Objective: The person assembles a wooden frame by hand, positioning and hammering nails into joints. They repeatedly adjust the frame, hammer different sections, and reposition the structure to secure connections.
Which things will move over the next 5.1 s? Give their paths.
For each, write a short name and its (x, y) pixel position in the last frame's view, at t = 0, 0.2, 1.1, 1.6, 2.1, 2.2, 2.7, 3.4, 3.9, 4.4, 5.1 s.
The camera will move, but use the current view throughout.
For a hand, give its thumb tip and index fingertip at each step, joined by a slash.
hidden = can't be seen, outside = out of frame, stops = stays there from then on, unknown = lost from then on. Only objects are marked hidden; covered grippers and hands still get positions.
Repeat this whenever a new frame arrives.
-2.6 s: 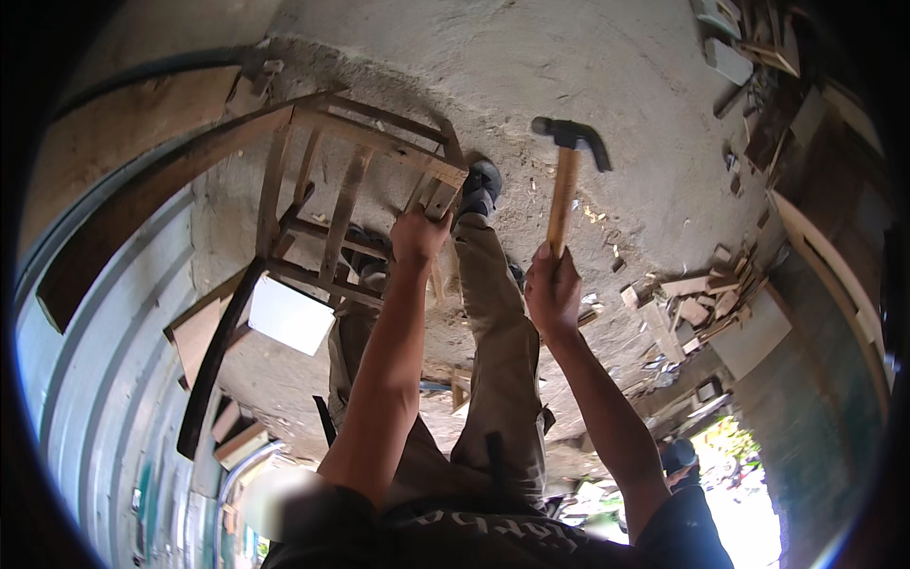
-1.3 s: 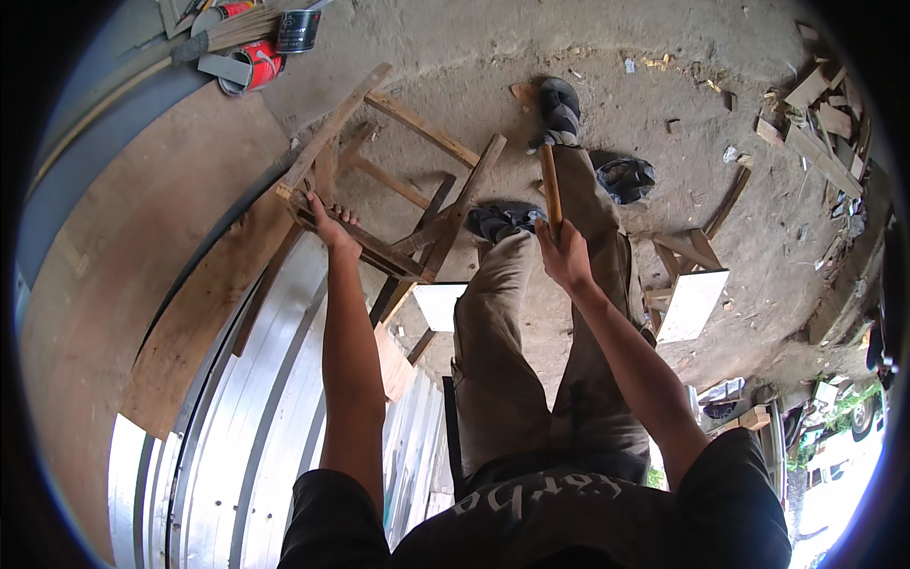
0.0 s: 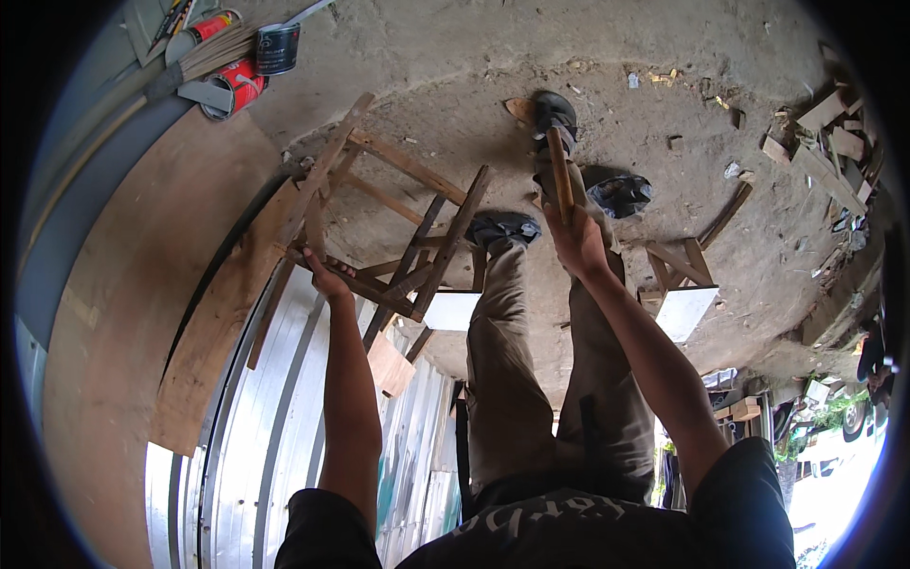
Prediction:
wooden chair frame: (370, 232) (369, 232) (387, 206) (391, 219) (370, 239) (352, 251) (398, 200) (418, 210) stops
claw hammer with wooden handle: (559, 168) (556, 162) (577, 146) (596, 144) (604, 163) (595, 172) (542, 178) (589, 212) (544, 309) (549, 307) (535, 279)
left hand: (304, 249)/(333, 262) (305, 249)/(334, 263) (369, 165)/(377, 177) (441, 156)/(439, 171) (386, 267)/(384, 265) (380, 289)/(377, 283) (424, 242)/(413, 239) (414, 243)/(415, 249) (411, 243)/(415, 252) stops
right hand: (547, 210)/(565, 222) (548, 205)/(565, 217) (564, 186)/(575, 200) (586, 183)/(598, 200) (595, 194)/(597, 214) (603, 182)/(584, 199) (562, 187)/(544, 206) (573, 241)/(581, 245) (524, 321)/(530, 335) (526, 301)/(532, 312) (530, 300)/(536, 312)

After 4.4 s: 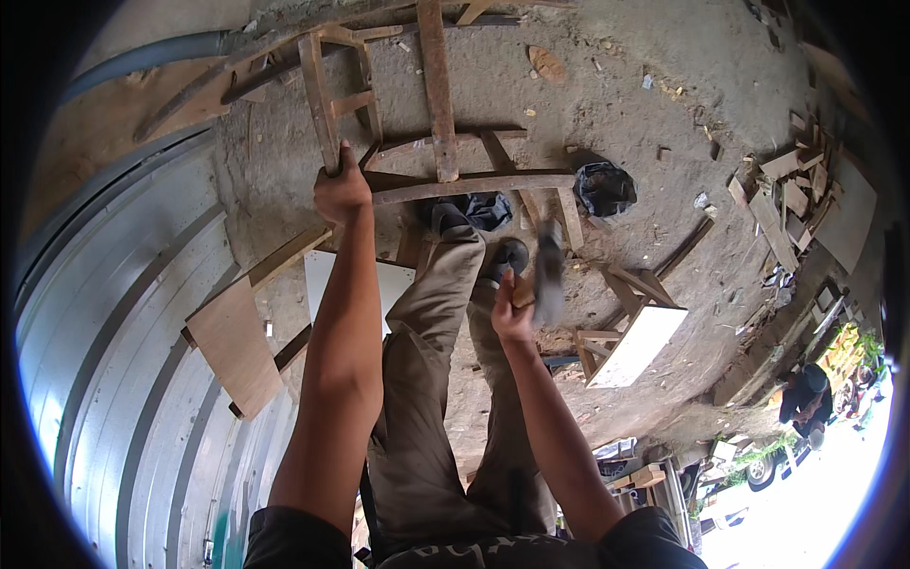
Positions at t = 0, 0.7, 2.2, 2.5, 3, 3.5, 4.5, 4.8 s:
wooden chair frame: (378, 111) (380, 113) (444, 63) (466, 54) hidden hidden hidden hidden
claw hammer with wooden handle: (532, 284) (511, 247) (543, 297) (576, 300) (818, 355) hidden hidden hidden
left hand: (346, 145)/(337, 174) (346, 144)/(339, 172) outside unknown
right hand: (499, 271)/(500, 294) (498, 277)/(501, 300) (519, 337)/(521, 357) (552, 328)/(538, 347) (771, 393)/(758, 347) unknown

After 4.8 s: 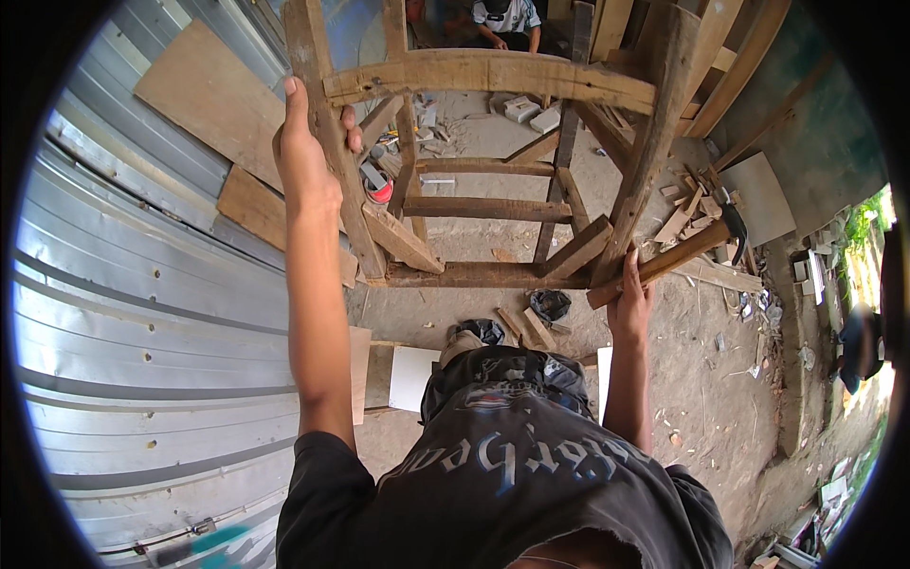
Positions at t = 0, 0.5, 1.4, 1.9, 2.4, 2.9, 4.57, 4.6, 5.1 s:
wooden chair frame: (481, 192) (483, 224) (504, 242) (501, 199) (558, 188) (537, 203) (407, 211) (409, 214) (429, 273)
claw hammer with wooden handle: (680, 252) (659, 286) (670, 248) (688, 222) (705, 238) (642, 320) (564, 293) (563, 297) (535, 317)
left hand: (290, 81)/(337, 86) (315, 108)/(362, 130) (337, 109)/(382, 127) (320, 243)/(345, 231) (441, 195)/(505, 185) (496, 143)/(552, 171) (454, 229)/(436, 227) (455, 234)/(437, 231) (473, 296)/(458, 290)
right hand: (634, 253)/(621, 236) (635, 266)/(604, 252) (636, 245)/(610, 235) (653, 209)/(631, 202) (681, 213)/(666, 206) (635, 306)/(624, 295) (546, 317)/(545, 317) (544, 320)/(544, 320) (523, 334)/(524, 339)

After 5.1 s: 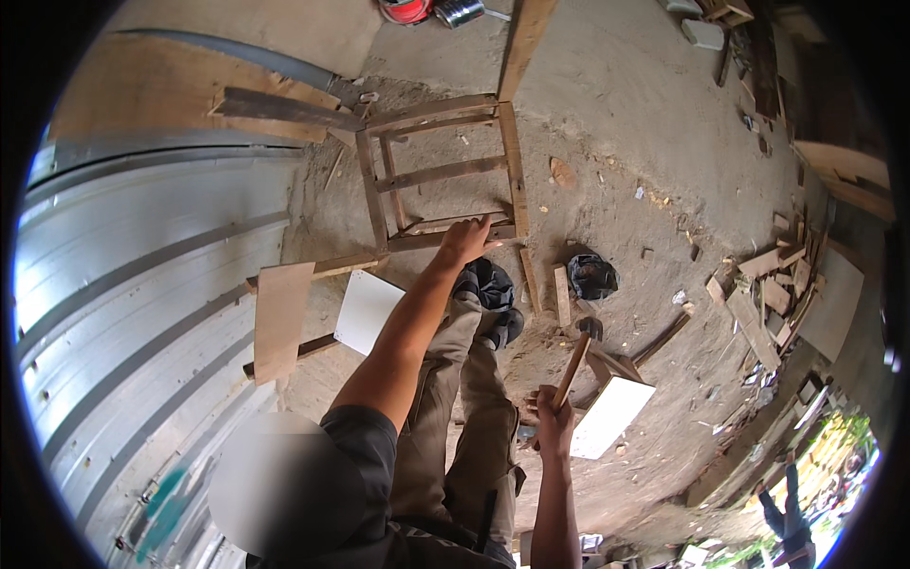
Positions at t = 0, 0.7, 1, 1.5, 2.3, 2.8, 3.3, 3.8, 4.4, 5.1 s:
wooden chair frame: (441, 172) (452, 176) (451, 187) (454, 187) (455, 192) (456, 192) (455, 194) (456, 195) (447, 177) (430, 174)
claw hammer with wooden handle: (573, 366) (539, 158) (549, 167) (551, 169) (555, 178) (554, 180) (555, 188) (553, 183) (539, 159) (550, 216)
left hand: (498, 243)/(478, 216) (387, 176)/(377, 197) (389, 185)/(380, 204) (389, 186)/(379, 206) (388, 188)/(380, 206) (389, 189)/(381, 209) (388, 195)/(380, 213) (387, 192)/(380, 210) (387, 183)/(368, 193) (507, 160)/(481, 150)
right hand: (544, 391)/(540, 387) (525, 178)/(539, 184) (528, 186)/(537, 193) (527, 186)/(536, 195) (531, 198)/(539, 206) (530, 197)/(540, 208) (529, 200)/(542, 210) (530, 200)/(538, 209) (520, 182)/(524, 196) (533, 242)/(537, 253)

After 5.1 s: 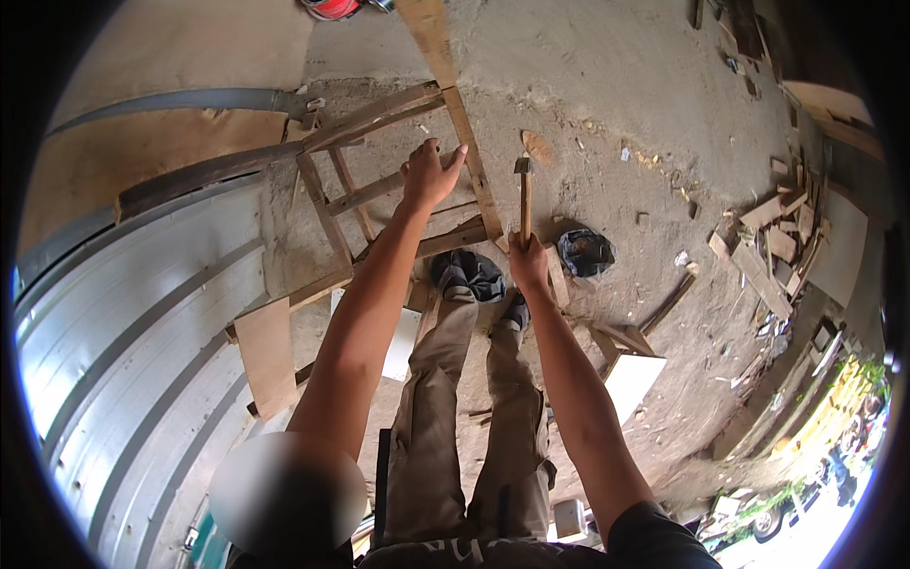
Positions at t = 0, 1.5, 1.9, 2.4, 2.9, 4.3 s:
wooden chair frame: (384, 185) (401, 201) (404, 205) (411, 201) (411, 202) (405, 197)
claw hammer with wooden handle: (526, 202) (488, 59) (461, 20) (460, 18) (462, 23) (450, 13)
left hand: (465, 152)/(436, 145) (491, 166)/(459, 171) (478, 178)/(461, 182) (503, 158)/(476, 173) (506, 148)/(480, 168) (497, 139)/(471, 163)
right hand: (511, 234)/(518, 244) (518, 69)/(531, 86) (493, 20)/(512, 38) (492, 18)/(510, 32) (489, 5)/(506, 17) (483, 20)/(511, 24)

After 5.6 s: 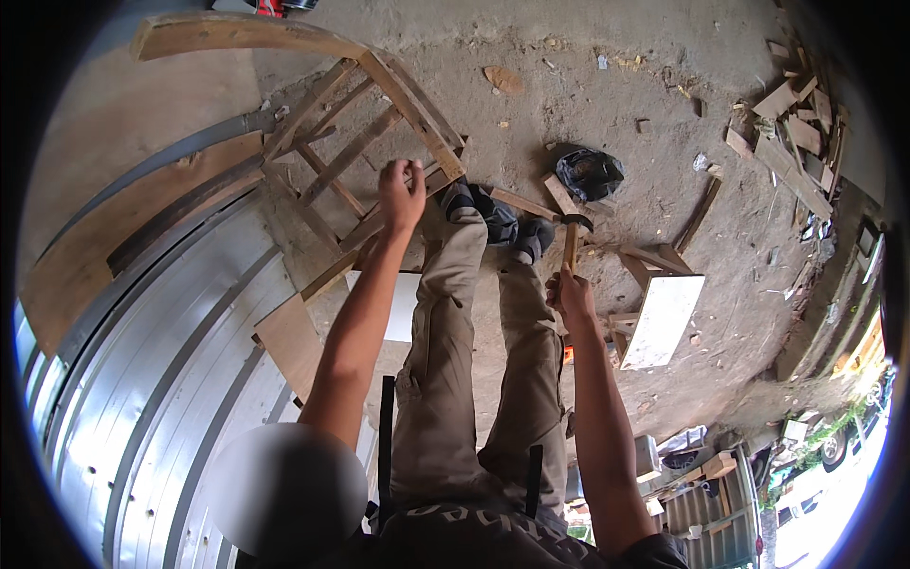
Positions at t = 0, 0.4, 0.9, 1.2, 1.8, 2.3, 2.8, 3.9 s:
wooden chair frame: (353, 149) (344, 148) (324, 152) (293, 155) (390, 107) (431, 108) (398, 78) (389, 151)
claw hammer with wooden handle: (572, 246) (584, 260) (607, 276) (588, 256) (593, 254) (615, 289) (611, 232) (566, 147)
left hand: (423, 163)/(412, 163) (443, 132)/(424, 136) (385, 129)/(385, 144) (327, 154)/(327, 159) (385, 146)/(378, 149) (388, 166)/(382, 153) (377, 178)/(384, 148) (467, 165)/(462, 159)
right hand: (565, 264)/(554, 278) (579, 284)/(571, 296) (601, 296)/(594, 308) (584, 282)/(578, 295) (585, 280)/(576, 292) (602, 307)/(588, 322) (599, 258)/(590, 275) (567, 178)/(577, 171)

